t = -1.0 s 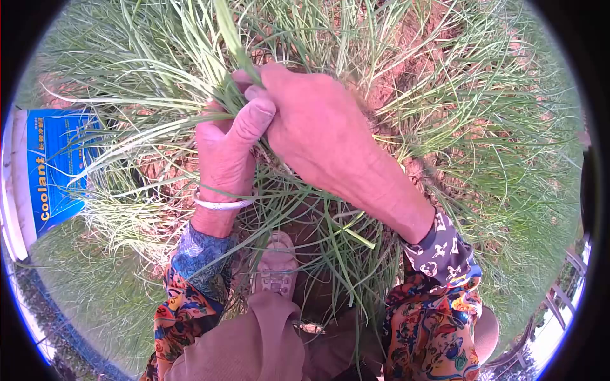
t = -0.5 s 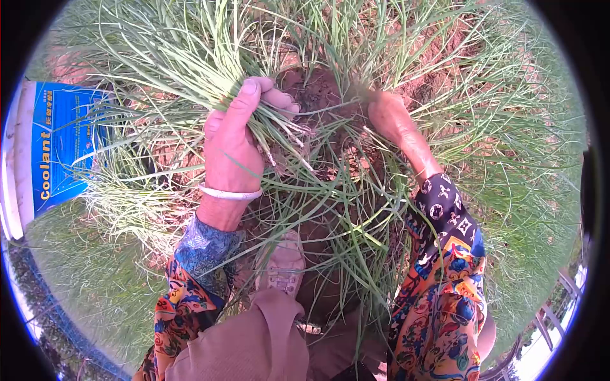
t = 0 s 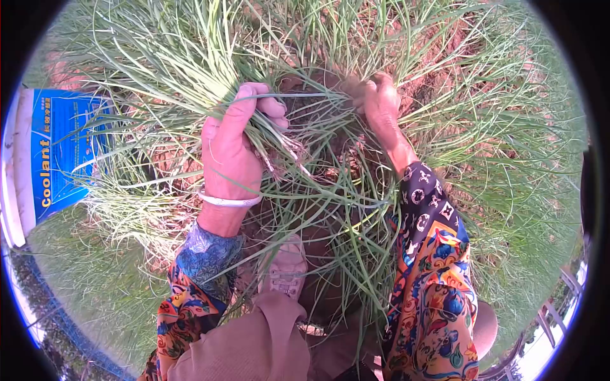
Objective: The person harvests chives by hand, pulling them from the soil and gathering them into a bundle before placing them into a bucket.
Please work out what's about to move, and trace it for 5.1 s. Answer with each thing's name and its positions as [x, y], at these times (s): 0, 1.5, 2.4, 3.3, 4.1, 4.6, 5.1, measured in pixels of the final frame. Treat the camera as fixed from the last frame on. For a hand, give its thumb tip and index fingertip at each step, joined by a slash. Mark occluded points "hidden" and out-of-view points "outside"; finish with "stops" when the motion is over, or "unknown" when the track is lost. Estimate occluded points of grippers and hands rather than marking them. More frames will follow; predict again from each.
large bundle of chives: [219, 93] [221, 92] [212, 92] [211, 94] [207, 92] [180, 106] [201, 95]
small bunch of chives: [335, 43] [336, 43] [333, 41] [342, 41] [322, 41] [328, 38] [289, 35]
left hand: [238, 88]/[265, 89] [243, 90]/[264, 92] [234, 93]/[255, 94] [233, 93]/[255, 96] [225, 93]/[248, 92] [192, 99]/[216, 91] [248, 124]/[232, 94]
right hand: [368, 85]/[364, 82] [339, 83]/[340, 71] [349, 62]/[359, 67] [348, 68]/[366, 68] [331, 78]/[331, 71] [331, 74]/[335, 71] [268, 68]/[279, 80]

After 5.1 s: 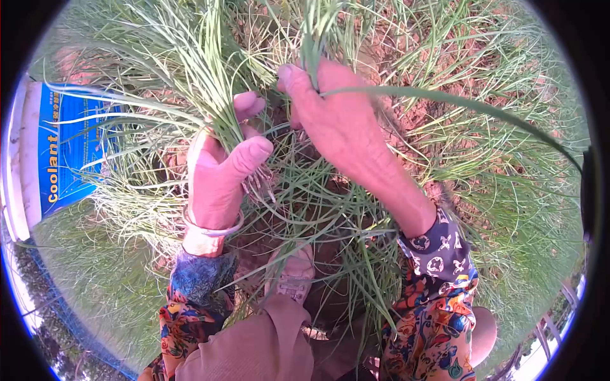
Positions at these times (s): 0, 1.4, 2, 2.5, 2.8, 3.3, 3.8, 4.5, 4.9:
large bundle of chives: [215, 100] [169, 153] [170, 154] [174, 152] [183, 149] [195, 149] [209, 203] outside outside
left hand: [263, 134]/[247, 100] [180, 163]/[200, 159] [180, 166]/[200, 159] [185, 164]/[204, 157] [194, 158]/[216, 156] [204, 158]/[226, 153] [227, 220]/[248, 217] outside outside
right hand: [285, 75]/[296, 86] [369, 127]/[368, 123] [386, 115]/[383, 116] [372, 167]/[366, 159] [372, 172]/[369, 166] [356, 165]/[355, 153] [473, 136]/[455, 139] outside outside

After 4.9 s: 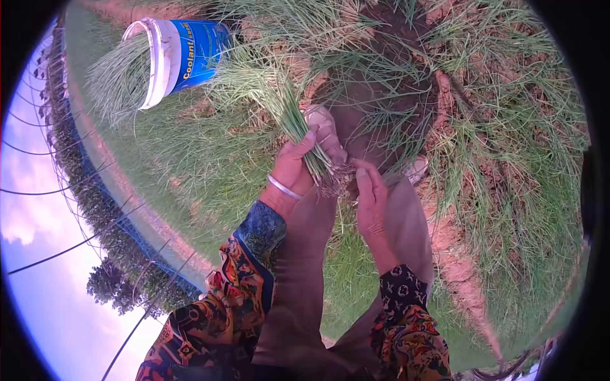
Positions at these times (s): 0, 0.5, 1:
large bundle of chives: [294, 124] [288, 123] [219, 120]
left hand: [306, 134]/[320, 124] [304, 133]/[310, 124] [233, 115]/[239, 116]
right hand: [359, 172]/[352, 165] [323, 162]/[330, 141] [273, 128]/[274, 114]

